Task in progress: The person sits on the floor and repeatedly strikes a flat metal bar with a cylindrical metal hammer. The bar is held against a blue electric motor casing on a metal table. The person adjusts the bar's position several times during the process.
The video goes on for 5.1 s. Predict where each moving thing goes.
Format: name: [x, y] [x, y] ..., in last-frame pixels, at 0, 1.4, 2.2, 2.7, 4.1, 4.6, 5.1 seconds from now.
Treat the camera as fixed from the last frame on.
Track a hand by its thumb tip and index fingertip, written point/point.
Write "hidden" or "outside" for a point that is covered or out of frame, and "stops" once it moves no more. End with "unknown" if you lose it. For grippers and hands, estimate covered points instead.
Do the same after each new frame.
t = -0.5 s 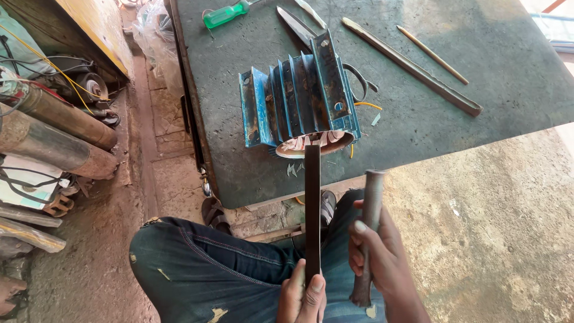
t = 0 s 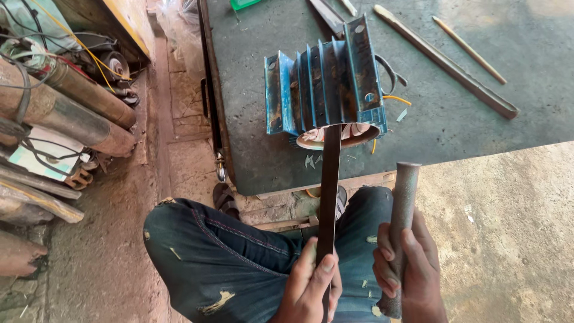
flat dark metal bar: [327, 229] [331, 234] [328, 236] [324, 238] [320, 236] [320, 239] [326, 238]
cylindrical metal hammer: [399, 239] [427, 195] [365, 183] [387, 180] [419, 193] [394, 192] [382, 203]
left hand: [328, 258]/[335, 252] [334, 225]/[347, 229] [324, 223]/[338, 232] [321, 223]/[339, 231] [317, 227]/[336, 230] [316, 229]/[337, 237] [323, 243]/[342, 246]
right hand: [409, 226]/[397, 191] [405, 221]/[440, 185] [369, 209]/[370, 166] [370, 205]/[380, 161] [403, 218]/[431, 175] [371, 213]/[390, 167] [371, 226]/[394, 184]

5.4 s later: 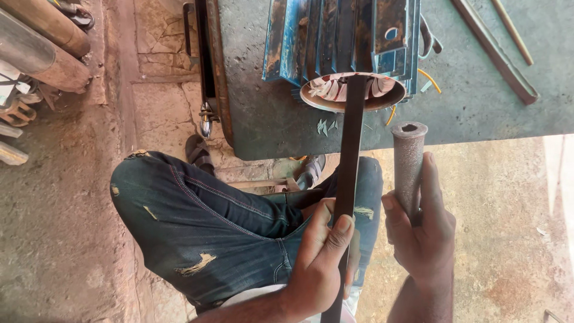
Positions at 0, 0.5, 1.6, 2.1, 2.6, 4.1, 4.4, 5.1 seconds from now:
flat dark metal bar: [344, 203] [342, 204] [331, 205] [331, 203] [332, 196] [341, 200] [340, 198] [354, 196]
cylindrical metal hammer: [408, 176] [441, 173] [379, 159] [392, 165] [480, 169] [429, 160] [385, 155] [452, 158]
left hand: [344, 215]/[361, 219] [339, 216]/[358, 220] [328, 221]/[340, 230] [328, 214]/[347, 220] [328, 191]/[350, 200] [340, 193]/[357, 200] [339, 187]/[358, 196] [350, 193]/[370, 199]
right hand: [390, 199]/[429, 159] [393, 195]/[436, 150] [366, 187]/[396, 143] [376, 190]/[411, 146] [432, 198]/[511, 162] [409, 188]/[453, 140] [380, 181]/[402, 134] [431, 194]/[481, 142]

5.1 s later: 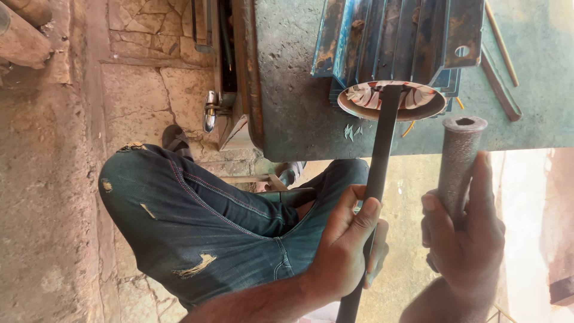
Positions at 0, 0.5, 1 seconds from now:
cylindrical metal hammer: [456, 172] [418, 165] [415, 164]
right hand: [434, 204]/[483, 160] [416, 194]/[447, 143] [414, 195]/[429, 143]

